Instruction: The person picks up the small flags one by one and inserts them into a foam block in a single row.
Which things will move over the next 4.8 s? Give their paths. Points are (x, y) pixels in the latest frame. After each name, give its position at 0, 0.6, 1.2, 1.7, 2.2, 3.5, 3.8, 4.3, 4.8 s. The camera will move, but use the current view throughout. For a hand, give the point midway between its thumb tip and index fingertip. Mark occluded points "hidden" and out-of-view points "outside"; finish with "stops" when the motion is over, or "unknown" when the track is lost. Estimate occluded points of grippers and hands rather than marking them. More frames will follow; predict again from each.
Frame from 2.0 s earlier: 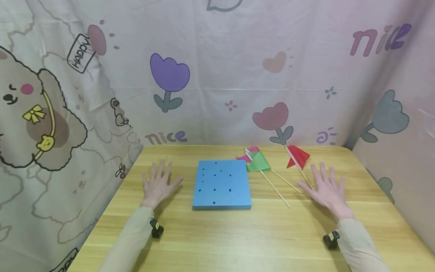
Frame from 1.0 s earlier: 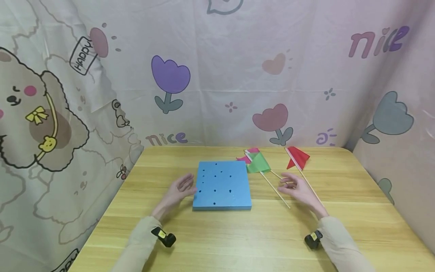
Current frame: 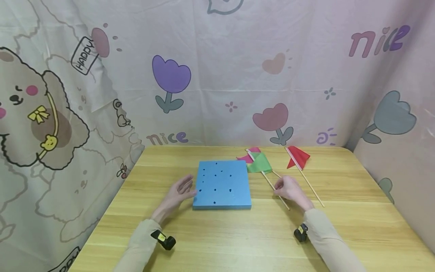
green flag: (260, 165) (262, 160) (261, 161) (261, 155) (252, 145) (226, 134) (222, 136) (215, 137) (210, 139)
left hand: (187, 185) (192, 191) stops
right hand: (271, 193) (268, 189) (262, 185) (260, 179) (250, 171) (214, 167) (210, 167) (202, 168) (198, 171)

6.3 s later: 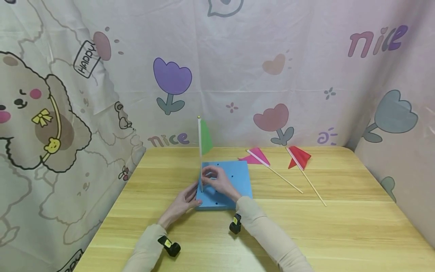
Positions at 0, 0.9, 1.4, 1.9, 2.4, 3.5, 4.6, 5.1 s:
right hand: (196, 177) (197, 180) (201, 180) (216, 180) (242, 179) (281, 178) stops

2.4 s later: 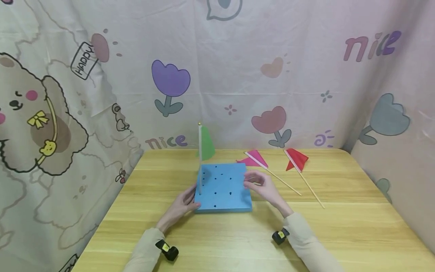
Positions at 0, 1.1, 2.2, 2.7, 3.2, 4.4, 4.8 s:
pink flag: (258, 161) (258, 161) (256, 162) (255, 162) (253, 164) (261, 152) (269, 145)
right hand: (240, 181) (279, 180) (280, 182) (278, 183) (279, 183) (278, 179) (276, 177)

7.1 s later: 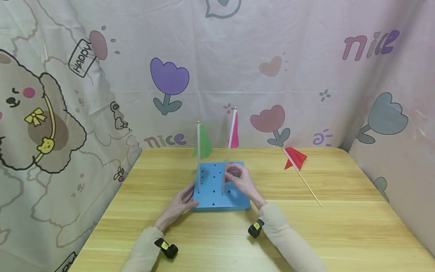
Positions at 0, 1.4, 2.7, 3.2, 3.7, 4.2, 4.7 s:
pink flag: (232, 139) (223, 142) (216, 146) stops
right hand: (221, 173) (211, 175) (209, 179) (209, 179) (209, 180) (211, 180) (216, 181)

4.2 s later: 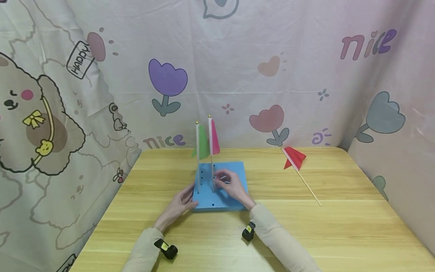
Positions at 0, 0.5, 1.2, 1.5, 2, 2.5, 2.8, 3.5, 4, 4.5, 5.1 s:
red flag: (294, 160) (294, 160) (294, 160) (294, 160) (294, 160) (294, 160) (294, 160) (278, 163) (275, 163) (273, 163) (267, 166)
right hand: (210, 180) (215, 182) (235, 181) (256, 177) (296, 178) (306, 182) (307, 184) (304, 186) stops

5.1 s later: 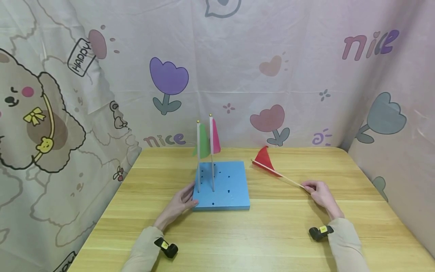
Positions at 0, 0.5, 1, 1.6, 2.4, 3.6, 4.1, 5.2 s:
red flag: (268, 165) (271, 161) (275, 140) (285, 140) (267, 138) (241, 135) (237, 136) (234, 141)
right hand: (302, 188) (301, 185) (299, 182) (283, 183) (255, 179) (228, 174) (225, 174) (224, 179)

